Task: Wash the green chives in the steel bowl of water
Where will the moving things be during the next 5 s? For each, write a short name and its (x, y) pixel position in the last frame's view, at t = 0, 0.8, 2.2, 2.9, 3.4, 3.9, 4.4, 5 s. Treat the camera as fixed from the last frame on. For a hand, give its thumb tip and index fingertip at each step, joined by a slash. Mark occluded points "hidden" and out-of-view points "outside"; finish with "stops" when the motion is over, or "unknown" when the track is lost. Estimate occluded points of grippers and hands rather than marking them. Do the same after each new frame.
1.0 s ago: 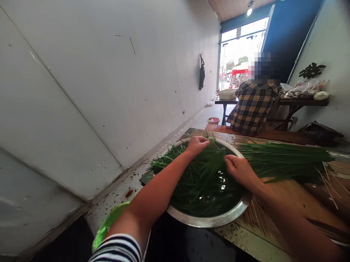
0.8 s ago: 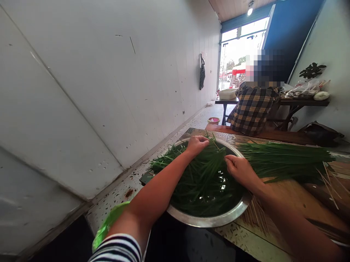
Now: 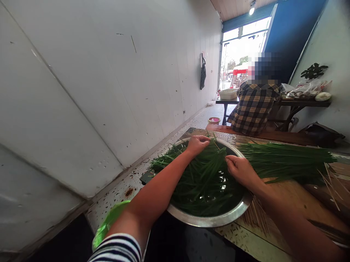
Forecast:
bamboo skewer threaded with green chives: (217, 159) (217, 158) (218, 157) (238, 145) (216, 163) (228, 163) (222, 163) (223, 162)
left hand: (209, 142)/(210, 140) (209, 142)/(209, 140) (214, 144)/(216, 145) (223, 163)/(225, 163) (188, 189)/(186, 186) (215, 153)/(215, 151) (209, 145)/(211, 143) (210, 147)/(215, 144)
right hand: (226, 159)/(222, 165) (226, 158)/(222, 163) (226, 158)/(223, 165) (255, 152)/(253, 142) (231, 159)/(227, 163) (240, 165)/(235, 158) (232, 163)/(227, 163) (232, 163)/(228, 160)

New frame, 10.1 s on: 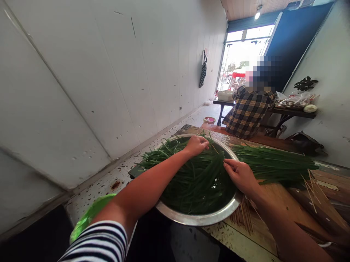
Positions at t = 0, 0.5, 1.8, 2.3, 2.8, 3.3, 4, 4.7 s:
bamboo skewer threaded with green chives: (217, 162) (217, 162) (218, 161) (217, 161) (217, 161) (218, 161) (221, 157) (222, 168)
left hand: (209, 143)/(209, 146) (209, 144)/(210, 146) (213, 145)/(216, 145) (209, 143)/(210, 143) (209, 144)/(211, 143) (202, 151)/(208, 149) (190, 138)/(190, 139) (204, 151)/(207, 153)
right hand: (224, 164)/(219, 162) (224, 164)/(219, 163) (225, 162)/(220, 160) (224, 163)/(220, 161) (224, 163)/(220, 161) (227, 161)/(222, 159) (235, 161)/(231, 155) (231, 166)/(228, 167)

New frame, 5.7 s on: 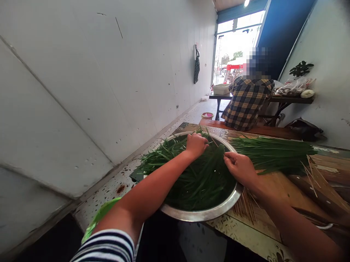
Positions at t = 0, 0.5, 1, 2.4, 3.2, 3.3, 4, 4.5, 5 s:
bamboo skewer threaded with green chives: (217, 157) (217, 157) (217, 157) (219, 155) (224, 161) (223, 161) (221, 160) (221, 159) (219, 157)
left hand: (209, 146)/(207, 144) (207, 140)/(210, 138) (205, 142)/(210, 138) (204, 140)/(208, 138) (207, 154)/(206, 154) (206, 153)/(206, 153) (205, 144)/(208, 143) (206, 144)/(209, 142) (213, 147)/(216, 146)
right hand: (225, 157)/(221, 156) (225, 157)/(221, 156) (225, 157)/(220, 156) (228, 156)/(224, 157) (234, 160)/(232, 165) (233, 160)/(230, 165) (229, 159)/(224, 160) (229, 158)/(225, 161) (226, 156)/(222, 157)

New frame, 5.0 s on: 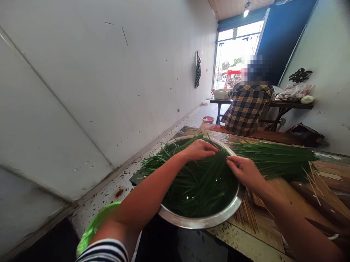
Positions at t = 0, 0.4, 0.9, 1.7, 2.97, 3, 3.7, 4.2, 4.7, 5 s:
bamboo skewer threaded with green chives: (219, 162) (222, 165) (221, 164) (221, 164) (221, 164) (221, 164) (224, 167) (221, 166) (222, 166) (220, 163)
left hand: (213, 152)/(217, 151) (208, 155)/(206, 154) (208, 148)/(209, 148) (210, 148)/(211, 146) (209, 148)/(211, 147) (209, 149)/(211, 147) (208, 158)/(207, 157) (209, 150)/(210, 150) (210, 150)/(211, 150) (217, 153)/(220, 153)
right hand: (227, 161)/(223, 162) (232, 164)/(229, 170) (230, 163)/(226, 167) (229, 163)/(224, 164) (230, 163)/(225, 166) (230, 163)/(225, 166) (234, 166)/(234, 175) (231, 166)/(228, 172) (231, 165)/(229, 173) (230, 162)/(225, 164)

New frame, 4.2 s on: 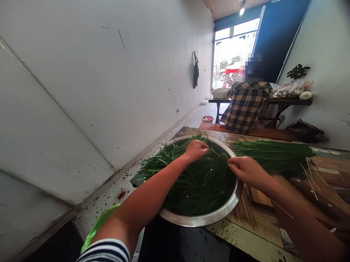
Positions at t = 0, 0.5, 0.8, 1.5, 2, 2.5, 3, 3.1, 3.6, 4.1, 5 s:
left hand: (208, 149)/(209, 149) (209, 149)/(210, 149) (216, 152)/(219, 151) (210, 152)/(210, 152) (210, 150)/(210, 150) (211, 150)/(211, 150) (207, 157)/(207, 158) (208, 159)/(207, 159) (208, 151)/(209, 152) (210, 149)/(210, 148) (213, 152)/(217, 152)
right hand: (229, 164)/(227, 170) (230, 163)/(228, 171) (228, 160)/(224, 162) (233, 165)/(235, 174) (232, 164)/(230, 171) (231, 164)/(231, 172) (233, 165)/(237, 175) (233, 166)/(237, 175) (232, 164)/(233, 173) (231, 163)/(232, 172) (230, 160)/(227, 165)

